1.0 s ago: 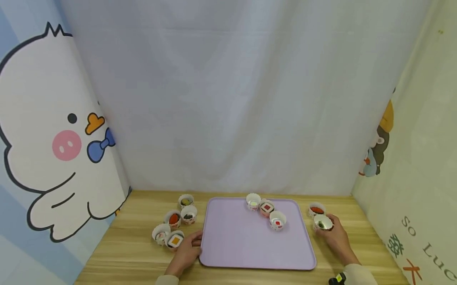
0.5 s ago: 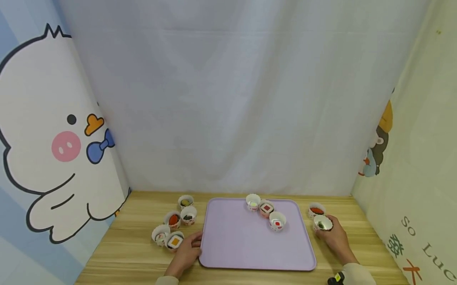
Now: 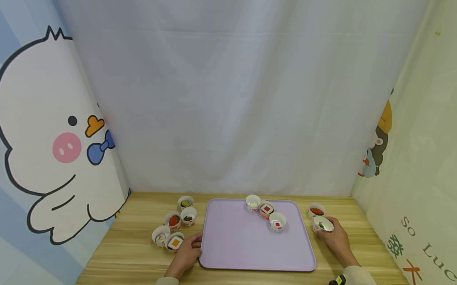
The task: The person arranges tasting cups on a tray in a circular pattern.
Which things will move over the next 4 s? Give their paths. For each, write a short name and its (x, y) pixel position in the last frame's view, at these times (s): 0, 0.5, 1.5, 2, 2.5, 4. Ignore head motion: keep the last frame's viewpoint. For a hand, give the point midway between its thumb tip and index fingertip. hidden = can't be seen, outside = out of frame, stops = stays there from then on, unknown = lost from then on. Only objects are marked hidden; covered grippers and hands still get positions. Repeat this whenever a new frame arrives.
white paper cup with green-topped sushi: (323, 226) (330, 223) (322, 216) (299, 228) (287, 233) (274, 236)
right hand: (313, 220) (319, 217) (310, 210) (289, 222) (278, 227) (269, 231)

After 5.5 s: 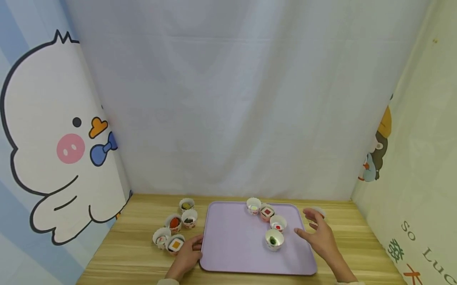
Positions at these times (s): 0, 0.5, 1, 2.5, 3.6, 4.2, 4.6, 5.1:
right hand: (293, 214) (305, 208) (313, 206) (311, 209) (307, 211) (307, 210) (309, 210) (311, 207)

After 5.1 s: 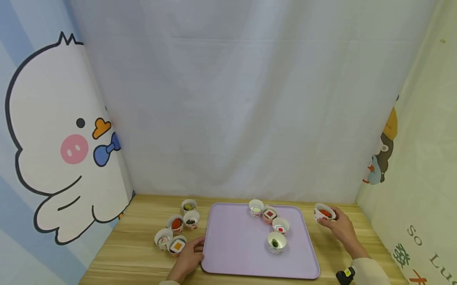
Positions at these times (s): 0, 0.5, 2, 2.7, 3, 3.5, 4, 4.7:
white paper cup with red roe sushi: (324, 214) (321, 217) (291, 243) (278, 255) (273, 258) (269, 260) (268, 259) (268, 256)
right hand: (314, 210) (310, 213) (281, 237) (268, 249) (266, 252) (262, 254) (262, 253) (267, 252)

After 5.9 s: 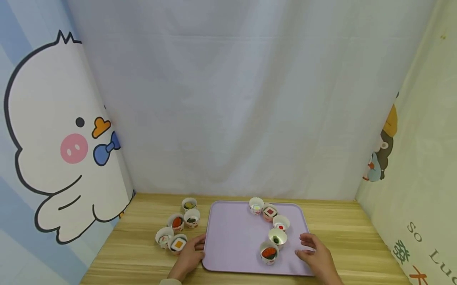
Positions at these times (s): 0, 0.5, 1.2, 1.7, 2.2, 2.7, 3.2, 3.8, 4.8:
left hand: (204, 239) (204, 239) (204, 239) (204, 239) (204, 239) (204, 239) (208, 239) (197, 227) (163, 225)
right hand: (290, 238) (305, 231) (308, 233) (306, 237) stops

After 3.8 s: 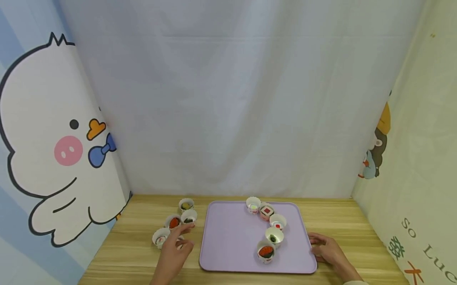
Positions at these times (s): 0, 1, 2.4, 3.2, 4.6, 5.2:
white paper cup with pink-and-white sushi: (161, 238) (161, 238) (161, 237) (150, 235) (197, 229) (223, 241)
left hand: (193, 227) (160, 226) (164, 231) (156, 227) (201, 223) (226, 233)

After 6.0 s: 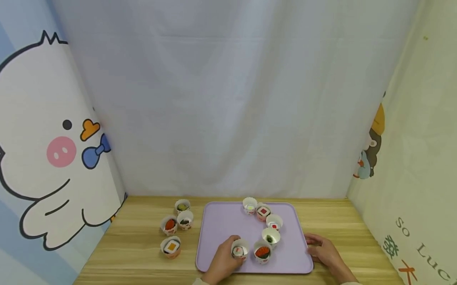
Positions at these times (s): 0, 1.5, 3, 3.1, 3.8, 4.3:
left hand: (240, 243) (232, 233) (175, 232) (173, 232) (174, 240) (175, 239)

